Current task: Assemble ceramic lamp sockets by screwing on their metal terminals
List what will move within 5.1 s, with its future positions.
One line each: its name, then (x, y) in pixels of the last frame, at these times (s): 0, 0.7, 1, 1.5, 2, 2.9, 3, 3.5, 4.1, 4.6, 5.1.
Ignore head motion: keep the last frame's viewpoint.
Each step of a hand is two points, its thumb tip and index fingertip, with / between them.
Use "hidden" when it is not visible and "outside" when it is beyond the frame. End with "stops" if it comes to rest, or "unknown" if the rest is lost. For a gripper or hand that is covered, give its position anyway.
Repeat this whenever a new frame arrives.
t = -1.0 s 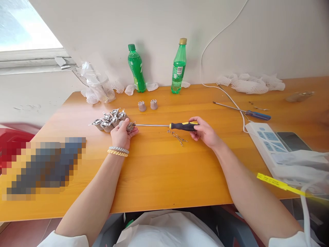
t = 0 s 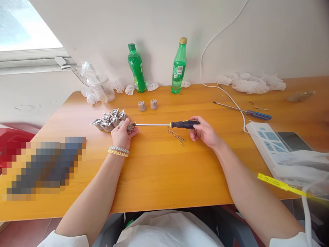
right hand: (193, 122)/(190, 122) (193, 119)/(191, 130) (191, 122)/(192, 122) (192, 122)/(191, 123) (192, 121)/(193, 121) (194, 120)/(191, 122) (192, 121)/(191, 122) (192, 121)/(192, 122) (194, 118)/(193, 129) (196, 117)/(193, 130) (197, 116)/(192, 128)

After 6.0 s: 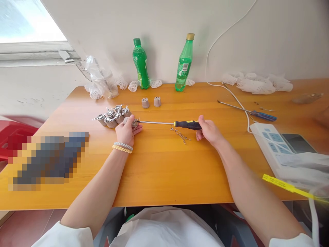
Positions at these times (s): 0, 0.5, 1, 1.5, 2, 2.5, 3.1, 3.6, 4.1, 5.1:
right hand: (198, 116)/(197, 129) (195, 120)/(196, 120) (195, 122)/(193, 120) (193, 122)/(193, 120) (194, 123)/(193, 119) (195, 122)/(193, 119) (194, 122)/(192, 121) (194, 120)/(194, 121) (194, 119)/(195, 120) (196, 117)/(195, 120)

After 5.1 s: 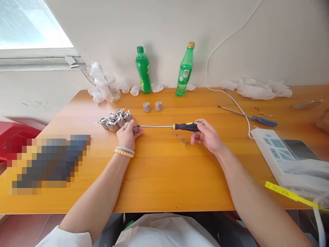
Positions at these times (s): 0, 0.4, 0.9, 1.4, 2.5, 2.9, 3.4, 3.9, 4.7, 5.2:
black and yellow screwdriver: (172, 126) (173, 127) (172, 128) (173, 127) (187, 122) (185, 122) (183, 124) (184, 124) (187, 122) (186, 119)
ceramic lamp socket with metal terminals: (135, 128) (136, 128) (135, 128) (136, 128) (136, 125) (143, 129) (145, 130) (144, 130) (135, 125) (136, 126)
left hand: (135, 120)/(133, 126) (136, 120)/(134, 126) (135, 120)/(133, 125) (136, 120)/(134, 125) (147, 126)/(133, 123) (151, 129)/(139, 122) (150, 129)/(141, 123) (150, 129)/(142, 123) (133, 117)/(137, 123) (135, 120)/(139, 126)
right hand: (197, 122)/(196, 124) (202, 120)/(196, 127) (201, 120)/(194, 128) (199, 122)/(194, 127) (211, 117)/(208, 123) (209, 118)/(205, 123) (208, 118)/(203, 124) (208, 119)/(204, 124) (212, 119)/(209, 122) (211, 117)/(205, 120)

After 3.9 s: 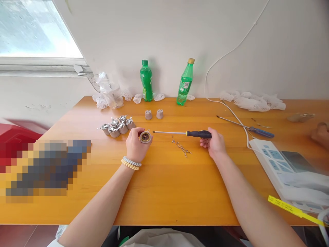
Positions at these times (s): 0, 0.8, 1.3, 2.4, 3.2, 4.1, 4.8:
black and yellow screwdriver: (184, 133) (187, 131) (186, 129) (188, 134) (197, 128) (195, 135) (192, 137)
ceramic lamp socket with metal terminals: (145, 137) (137, 133) (137, 134) (143, 134) (145, 134) (150, 143) (150, 144)
left hand: (152, 137)/(144, 131) (135, 125)/(139, 130) (137, 127)/(141, 133) (143, 128)/(140, 131) (151, 140)/(146, 135) (156, 147)/(154, 142) (152, 147)/(155, 143)
right hand: (208, 129)/(203, 134) (211, 129)/(208, 132) (210, 127)/(204, 130) (211, 131)/(209, 130) (222, 127)/(218, 130) (222, 129)/(219, 130) (219, 128)/(216, 131)

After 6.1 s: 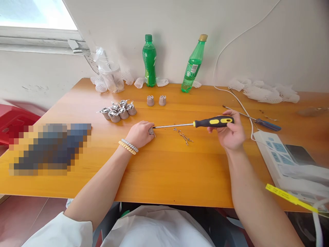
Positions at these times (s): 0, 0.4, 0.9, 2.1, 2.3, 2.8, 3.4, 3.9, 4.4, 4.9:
black and yellow screwdriver: (192, 124) (190, 124) (189, 123) (187, 123) (187, 123) (188, 124) (185, 127) (185, 125) stops
ceramic lamp socket with metal terminals: (151, 131) (150, 130) (149, 128) (146, 126) stops
left hand: (152, 133)/(154, 129) (150, 132)/(153, 127) (151, 131)/(153, 127) (149, 130)/(151, 119) (149, 129)/(150, 122) (148, 130)/(152, 121) (145, 129)/(150, 122) stops
right hand: (228, 123)/(226, 115) (221, 118)/(220, 116) (221, 120)/(217, 117) (215, 119)/(211, 118) (215, 119)/(211, 118) (216, 119)/(211, 118) (220, 118)/(211, 129) (221, 116)/(209, 123) (216, 118)/(208, 120) (213, 119)/(208, 121)

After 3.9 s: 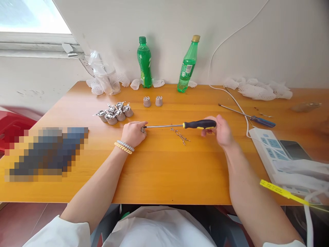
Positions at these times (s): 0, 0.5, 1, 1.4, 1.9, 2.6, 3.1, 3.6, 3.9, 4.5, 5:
right hand: (215, 114)/(205, 122) (211, 116)/(204, 119) (208, 118)/(203, 120) (206, 119)/(203, 120) (205, 119)/(203, 119) (206, 116)/(202, 130) (210, 114)/(205, 126) (205, 115)/(206, 127) (208, 116)/(205, 117) (210, 115)/(208, 119) (210, 113)/(209, 120)

